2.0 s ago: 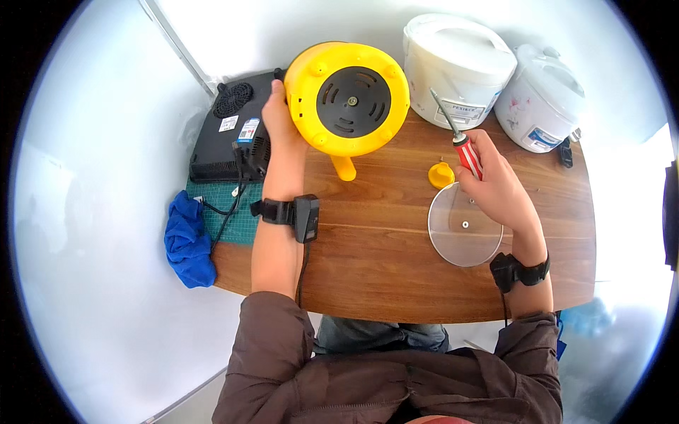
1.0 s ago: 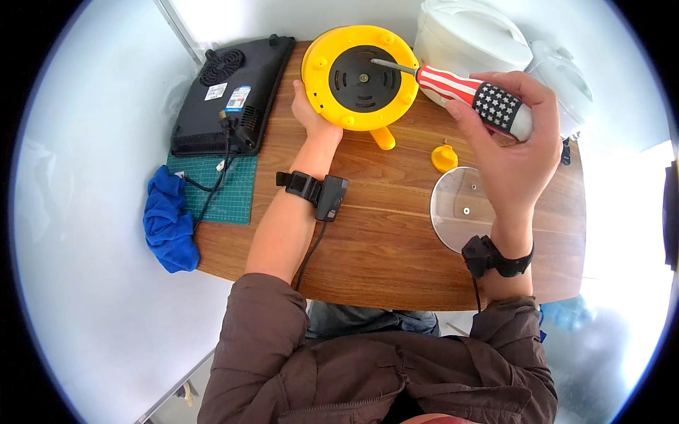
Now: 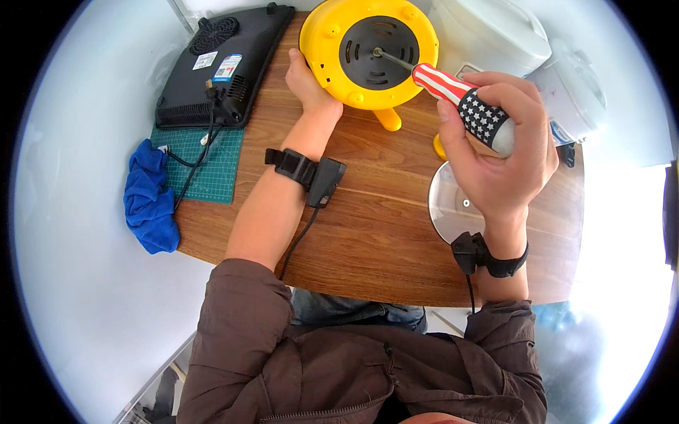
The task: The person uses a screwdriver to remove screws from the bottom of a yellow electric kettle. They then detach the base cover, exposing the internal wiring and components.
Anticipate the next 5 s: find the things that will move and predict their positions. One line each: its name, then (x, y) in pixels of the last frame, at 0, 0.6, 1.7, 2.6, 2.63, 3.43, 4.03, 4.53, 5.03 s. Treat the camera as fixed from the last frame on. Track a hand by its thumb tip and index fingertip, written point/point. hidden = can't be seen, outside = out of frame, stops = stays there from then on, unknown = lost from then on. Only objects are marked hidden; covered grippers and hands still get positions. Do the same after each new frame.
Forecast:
stars-and-stripes screwdriver: (450, 90) (468, 95) (466, 86) (470, 84) (471, 84) (467, 86) (472, 87) (475, 88) (471, 96)
right hand: (446, 100)/(477, 89) (488, 101)/(506, 93) (478, 103)/(506, 74) (494, 99)/(506, 72) (496, 102)/(507, 76) (480, 110)/(499, 75) (493, 106)/(507, 79) (495, 101)/(509, 81) (490, 115)/(502, 84)

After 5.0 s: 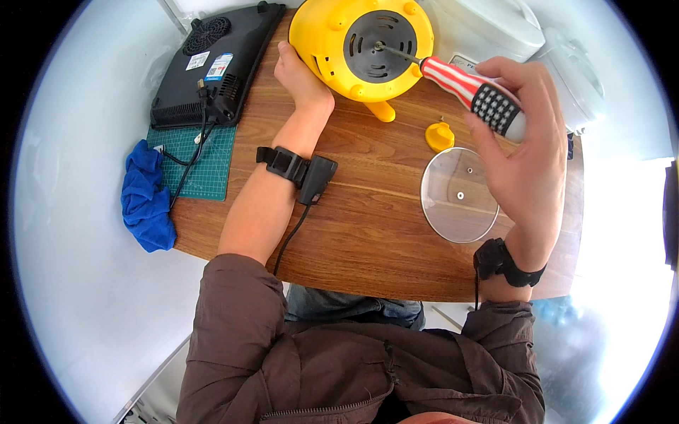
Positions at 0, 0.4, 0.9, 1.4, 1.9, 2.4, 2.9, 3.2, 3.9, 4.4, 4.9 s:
yellow electric kettle: (361, 46) (362, 45) (361, 44) (360, 45) (361, 44) (359, 43) (359, 43) (359, 43) (355, 41) (333, 33) (330, 32)
stars-and-stripes screwdriver: (456, 83) (458, 81) (459, 73) (453, 73) (454, 76) (459, 70) (454, 76) (454, 75) (449, 70) (435, 69) (433, 67)
left hand: (282, 44)/(307, 35) (282, 42)/(308, 36) (282, 42)/(308, 35) (282, 44)/(303, 28) (283, 43)/(306, 34) (283, 43)/(306, 34) (282, 44)/(302, 32) (281, 44)/(303, 32) (278, 45)/(297, 34) (252, 35)/(278, 28) (248, 38)/(274, 28)
right hand: (477, 102)/(488, 69) (470, 104)/(489, 72) (472, 89)/(501, 62) (464, 84)/(483, 36) (467, 93)/(488, 41) (477, 85)/(510, 42) (472, 95)/(486, 58) (468, 96)/(477, 53) (474, 93)/(477, 46) (453, 83)/(470, 54) (455, 72)/(461, 65)

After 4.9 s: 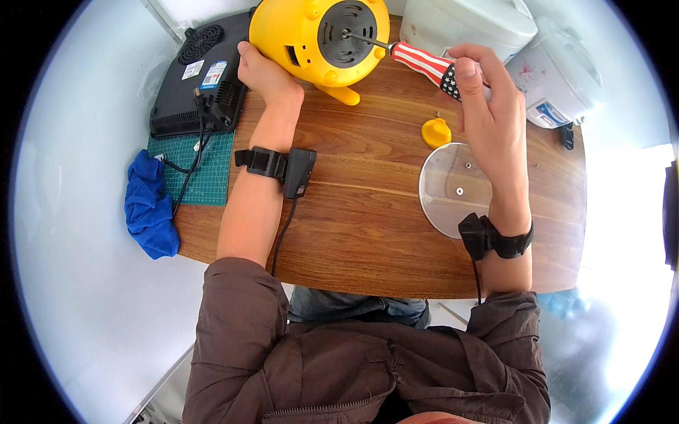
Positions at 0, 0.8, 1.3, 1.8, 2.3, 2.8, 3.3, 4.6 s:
stars-and-stripes screwdriver: (422, 63) (435, 56) (427, 58) stops
right hand: (443, 67)/(451, 59) (459, 76)/(463, 51) (450, 77)/(455, 54) (449, 75)/(453, 54) (450, 75)/(455, 52) stops

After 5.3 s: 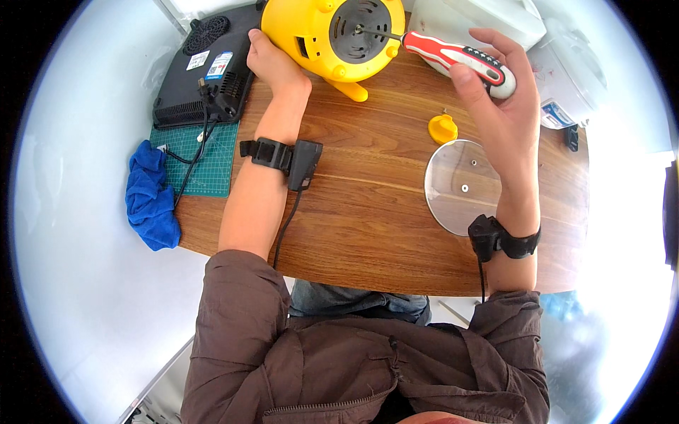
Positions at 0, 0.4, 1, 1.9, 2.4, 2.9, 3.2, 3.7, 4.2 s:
yellow electric kettle: (333, 30) (334, 29) (331, 29) (330, 29) (329, 29) (339, 31) (344, 32) (352, 32) (352, 32)
stars-and-stripes screwdriver: (438, 51) (439, 49) (437, 51) (454, 59) (397, 136) (378, 141) stops
left hand: (252, 33)/(277, 22) (251, 33)/(278, 24) (250, 34)/(276, 24) (251, 35)/(274, 25) (253, 36)/(275, 25) (257, 30)/(282, 23) (262, 25)/(293, 23) (268, 23)/(302, 26) (267, 22)/(302, 26)
right hand: (462, 57)/(471, 32) (476, 54)/(473, 31) (470, 70)/(478, 36) (475, 72)/(483, 50) (419, 135)/(414, 115) (399, 127)/(398, 118) (395, 46)/(397, 45) (396, 48)/(400, 45) (393, 50)/(395, 48)

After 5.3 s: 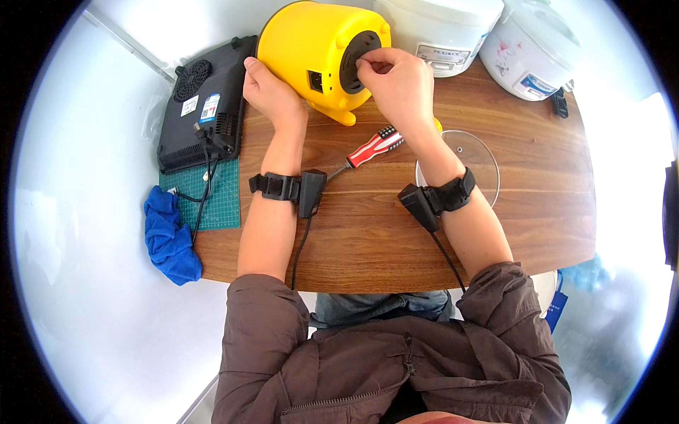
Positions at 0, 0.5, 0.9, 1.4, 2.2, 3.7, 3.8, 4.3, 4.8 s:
yellow electric kettle: (324, 55) (323, 56) (321, 57) (324, 58) (325, 58) (283, 52) (284, 52) (293, 64) (294, 64)
stars-and-stripes screwdriver: (366, 152) (366, 152) (366, 152) (366, 152) (366, 152) (361, 153) (359, 146) (397, 54) (386, 62)
left hand: (245, 61)/(279, 60) (245, 58)/(276, 60) (243, 58)/(273, 56) (247, 57)/(277, 57) (251, 56)/(276, 50) (211, 72)/(236, 60) (212, 68)/(237, 58) (218, 66)/(246, 62) (219, 65)/(248, 63)
right hand: (362, 65)/(365, 62) (364, 71)/(363, 66) (364, 65)/(364, 58) (361, 64)/(363, 60) (363, 66)/(363, 61) (383, 153)/(376, 135) (380, 142)/(375, 129) (426, 58)/(436, 49) (404, 66)/(414, 53)

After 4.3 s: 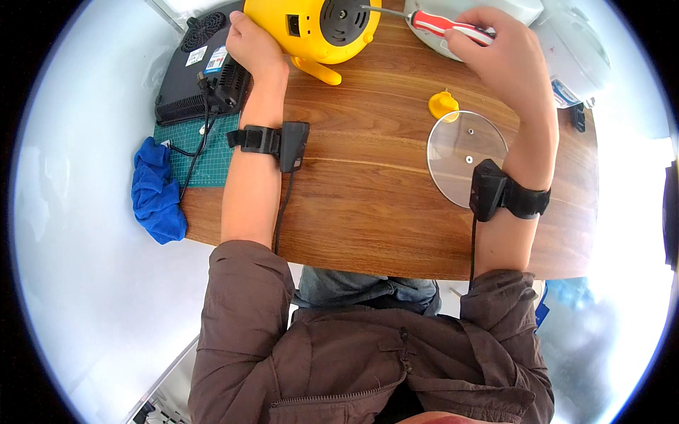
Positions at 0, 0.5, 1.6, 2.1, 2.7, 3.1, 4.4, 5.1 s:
stars-and-stripes screwdriver: (433, 23) (419, 31) (419, 29) (419, 29) (411, 10) (406, 12) (407, 12) (416, 9)
left hand: (232, 16)/(263, 15) (234, 15)/(265, 16) (233, 15)/(266, 16) (233, 15)/(265, 14) (229, 18)/(260, 16) stops
right hand: (461, 35)/(471, 30) (435, 39)/(446, 31) (438, 40)/(448, 30) (436, 38)/(448, 30) (425, 9)/outside outside (422, 6)/outside (442, 5)/outside

